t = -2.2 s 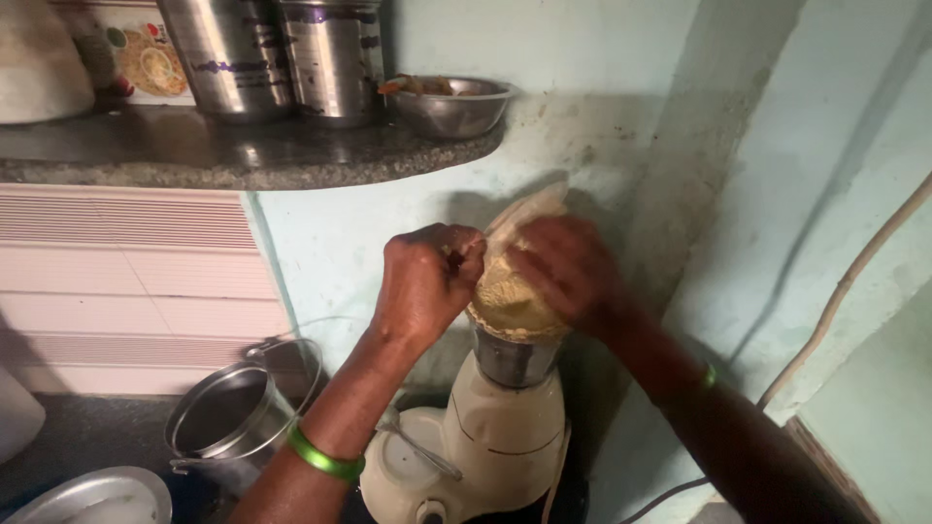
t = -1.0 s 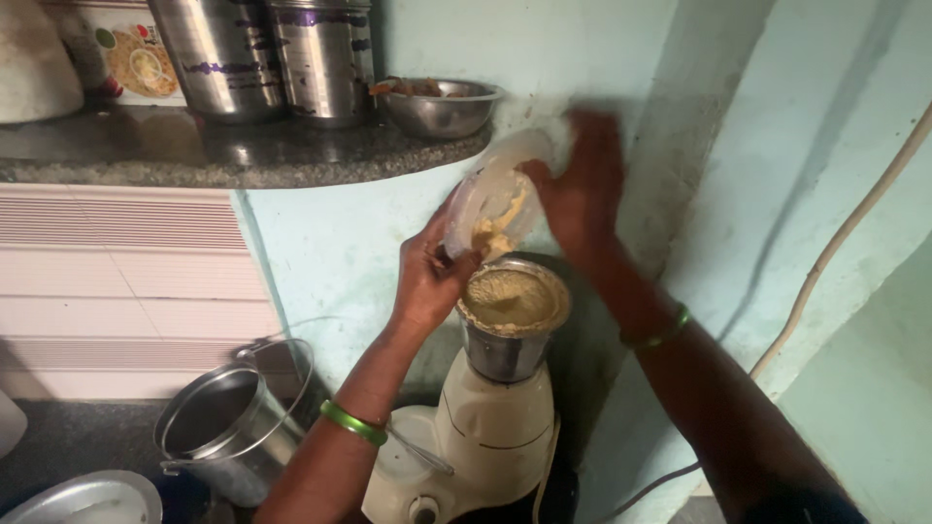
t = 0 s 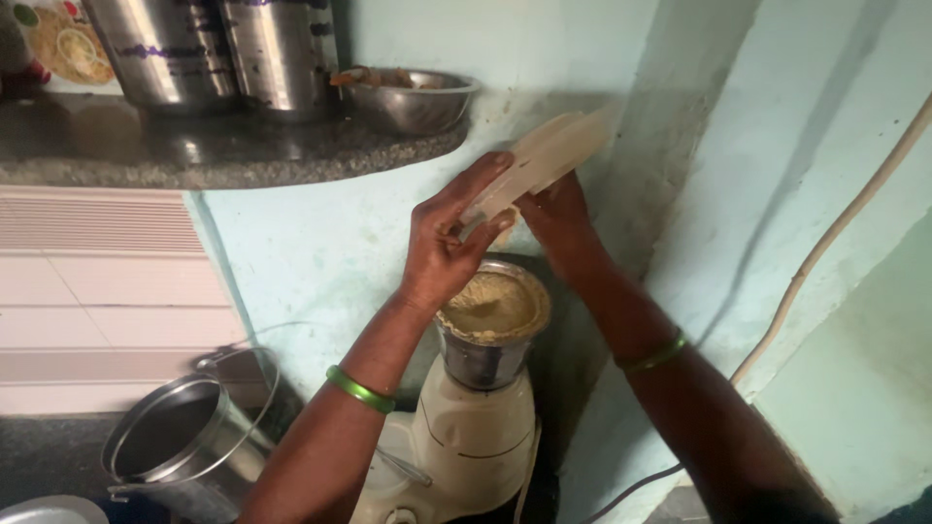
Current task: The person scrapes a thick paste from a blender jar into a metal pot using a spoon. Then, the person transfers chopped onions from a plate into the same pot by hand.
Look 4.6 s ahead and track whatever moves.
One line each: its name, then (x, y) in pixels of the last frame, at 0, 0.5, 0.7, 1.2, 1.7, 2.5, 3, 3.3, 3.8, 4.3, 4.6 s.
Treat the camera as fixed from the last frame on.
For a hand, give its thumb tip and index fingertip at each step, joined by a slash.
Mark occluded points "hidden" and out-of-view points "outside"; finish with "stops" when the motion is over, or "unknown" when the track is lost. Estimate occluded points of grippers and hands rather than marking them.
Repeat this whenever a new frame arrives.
translucent plastic blender lid: (539, 163) (521, 226) (359, 329) (353, 412) (372, 431) stops
steel blender jar: (489, 326) (489, 326) (489, 326) (489, 326) (489, 326) (489, 326) (489, 326) (501, 318) (364, 382) outside outside
left hand: (510, 219)/(505, 158) (449, 294)/(475, 276) (365, 379)/(342, 355) (349, 435)/(323, 422) (354, 421)/(350, 426) (347, 441)/(295, 428) (440, 346)/(420, 309) (454, 312)/(438, 296) (270, 388)/(278, 348) outside unknown
right hand: (508, 189)/(525, 152) (528, 240)/(531, 207) (533, 270)/(549, 240) (559, 269)/(547, 237) (492, 287)/(492, 267) (548, 338)/(517, 324) (556, 336)/(555, 283) (509, 361)/(559, 278) (398, 468)/(453, 315) outside outside

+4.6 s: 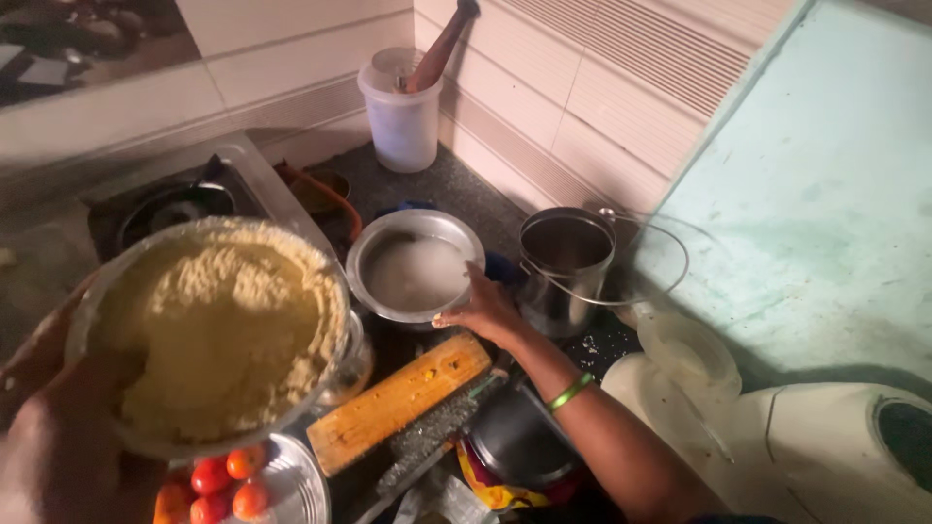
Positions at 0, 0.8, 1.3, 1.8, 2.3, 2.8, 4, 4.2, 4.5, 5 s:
steel blender jar: (211, 338) (334, 292) (428, 188) (494, 152) (536, 148) (549, 160) (574, 164) (579, 162) (590, 166) (582, 160)
metal spoon: (705, 424) hidden hidden hidden (725, 372) (610, 164) (600, 183) (603, 175) (611, 173) (624, 171)
left hand: (146, 356)/(151, 277) (271, 310)/(271, 258) (383, 192)/(367, 157) (456, 129)/(454, 94) (517, 130)/(540, 87) (528, 168)/(565, 125) (547, 170)/(590, 136) (550, 181)/(595, 139) (567, 187)/(603, 147) (562, 187)/(602, 147)
right hand: (439, 318)/(469, 253) (566, 274)/(557, 263) (654, 320)/(675, 284) (709, 429)/(725, 377) (768, 416)/(759, 401) (660, 214)/(641, 176) (617, 231)/(616, 209) (619, 211)/(619, 187) (600, 218)/(592, 216) (626, 223)/(630, 215)

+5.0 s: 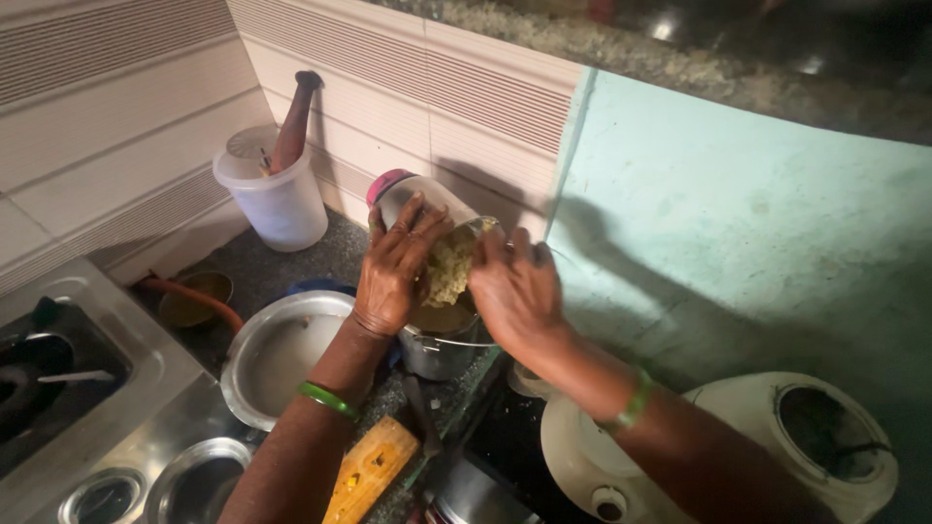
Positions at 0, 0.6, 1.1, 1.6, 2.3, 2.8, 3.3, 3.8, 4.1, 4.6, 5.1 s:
steel blender jar: (430, 236) (441, 246) (437, 244) (434, 252) (403, 227) (409, 225) (421, 226) (423, 222) (424, 212) (427, 204) (422, 213)
metal spoon: (482, 230) (491, 249) (485, 271) (479, 293) (468, 293) (466, 236) (463, 235) (453, 219) (438, 228) (446, 209) (468, 216)
left hand: (421, 265)/(444, 221) (423, 273)/(450, 229) (434, 273)/(445, 229) (429, 266)/(449, 231) (384, 258)/(404, 208) (397, 255)/(413, 210) (385, 239)/(389, 197) (378, 210)/(374, 182) (377, 205)/(374, 178) (383, 217)/(396, 183) (394, 233)/(419, 198)
right hand: (495, 283)/(497, 274) (496, 289)/(483, 272) (493, 314)/(470, 298) (522, 313)/(485, 298) (533, 329)/(489, 293) (496, 283)/(474, 250) (485, 269)/(472, 231) (488, 248)/(484, 243) (469, 258)/(462, 263) (482, 242)/(480, 232) (476, 251)/(476, 247)

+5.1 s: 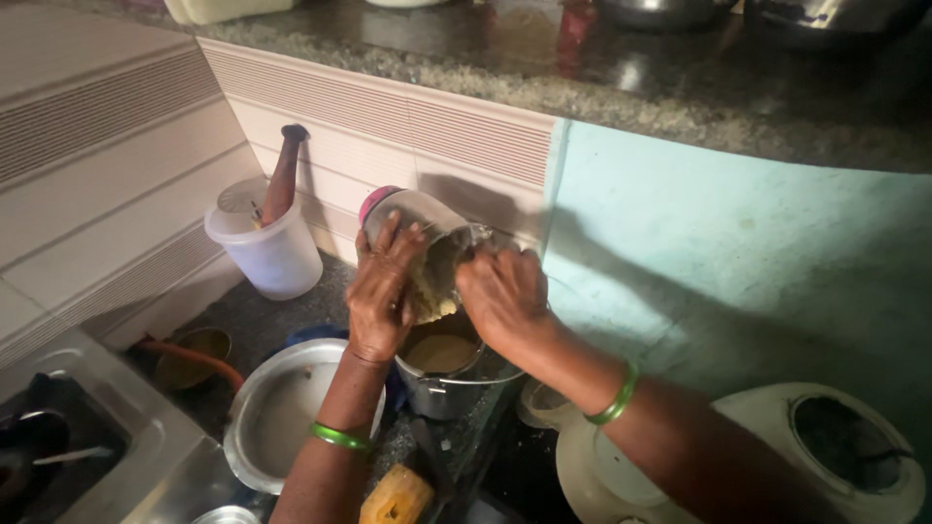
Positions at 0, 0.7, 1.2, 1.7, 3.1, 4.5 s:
steel blender jar: (424, 250) (415, 243) (413, 244) (412, 249) (321, 282) outside
metal spoon: (469, 247) (459, 276) (462, 269) (444, 267) (520, 328) (514, 339)
left hand: (397, 272)/(420, 236) (394, 272)/(402, 225) (384, 274)/(400, 227) (374, 259)/(378, 219) (280, 292)/(247, 256) outside
right hand: (480, 283)/(480, 278) (526, 309)/(484, 291) (515, 301)/(489, 284) (509, 311)/(475, 287) (575, 360)/(533, 328) (544, 372)/(533, 346)

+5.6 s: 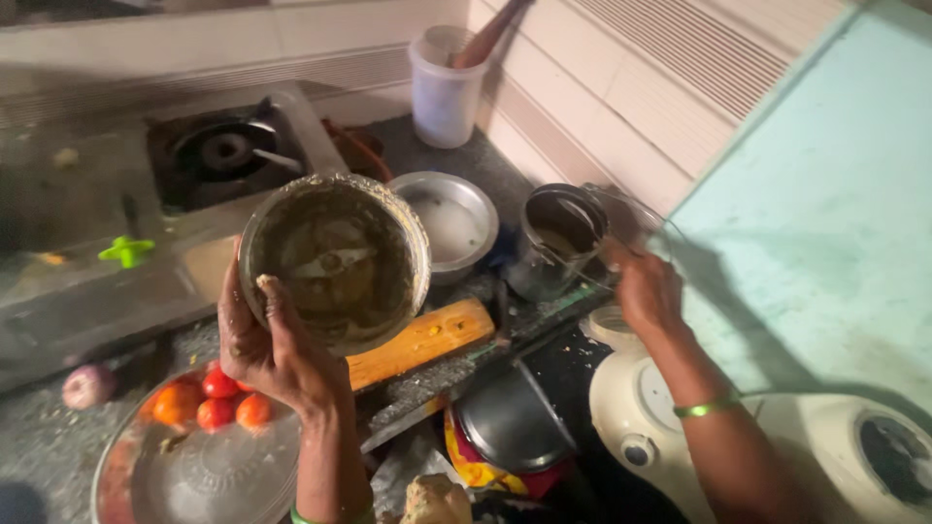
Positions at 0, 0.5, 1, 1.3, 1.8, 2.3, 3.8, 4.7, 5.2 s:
steel blender jar: (335, 265) (167, 364) (264, 315) (344, 255) (429, 197) (525, 174) (550, 178) (540, 159) (531, 157)
metal spoon: (600, 237) (582, 208) (588, 228) (593, 232) (525, 233) (566, 179) (599, 149) (566, 125) (555, 160)
left hand: (271, 278)/(238, 249) (82, 412)/(33, 390) (179, 340)/(140, 310) (275, 252)/(260, 211) (392, 193)/(390, 159) (485, 179)/(502, 145) (489, 165)/(494, 115) (488, 143)/(495, 90) (474, 145)/(483, 91)
right hand: (627, 267)/(605, 242) (613, 266)/(592, 236) (600, 259)/(591, 227) (610, 281)/(598, 249) (595, 306)/(588, 269) (601, 230)/(577, 187) (654, 214)/(636, 152) (610, 190)/(621, 187) (644, 235)/(598, 179)

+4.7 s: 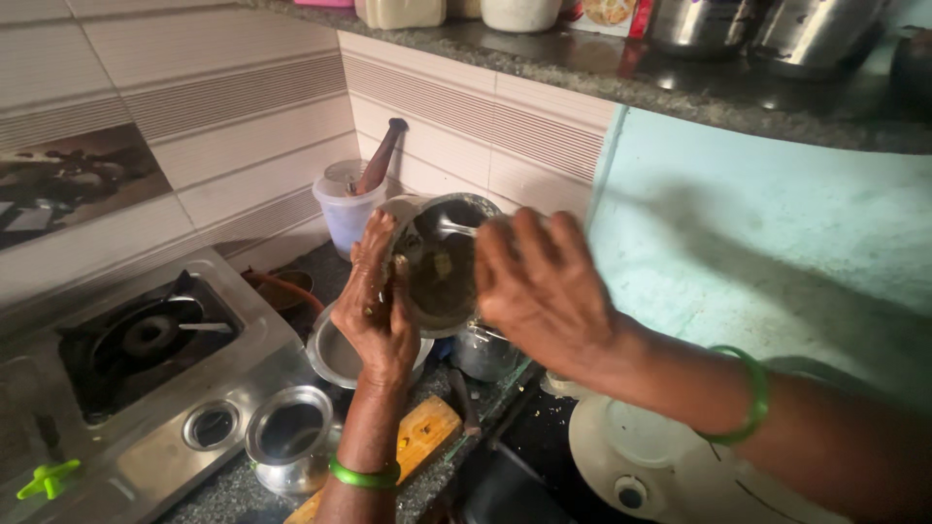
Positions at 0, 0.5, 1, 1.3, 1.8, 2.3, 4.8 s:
steel blender jar: (443, 262) (434, 263) (443, 262) (452, 252) (478, 229) (501, 209) (312, 363)
metal spoon: (456, 229) (456, 258) (464, 279) (487, 237) (514, 252) (534, 263) (549, 309)
left hand: (397, 261)/(388, 221) (385, 267)/(379, 226) (395, 261)/(389, 223) (406, 255)/(406, 217) (432, 236)/(439, 199) (474, 213)/(482, 182) (233, 388)/(198, 367)
right hand: (508, 267)/(515, 263) (545, 295)/(494, 263) (517, 310)/(507, 288) (519, 253)/(511, 227) (528, 292)/(500, 265) (554, 263)/(531, 256) (605, 338)/(588, 324)

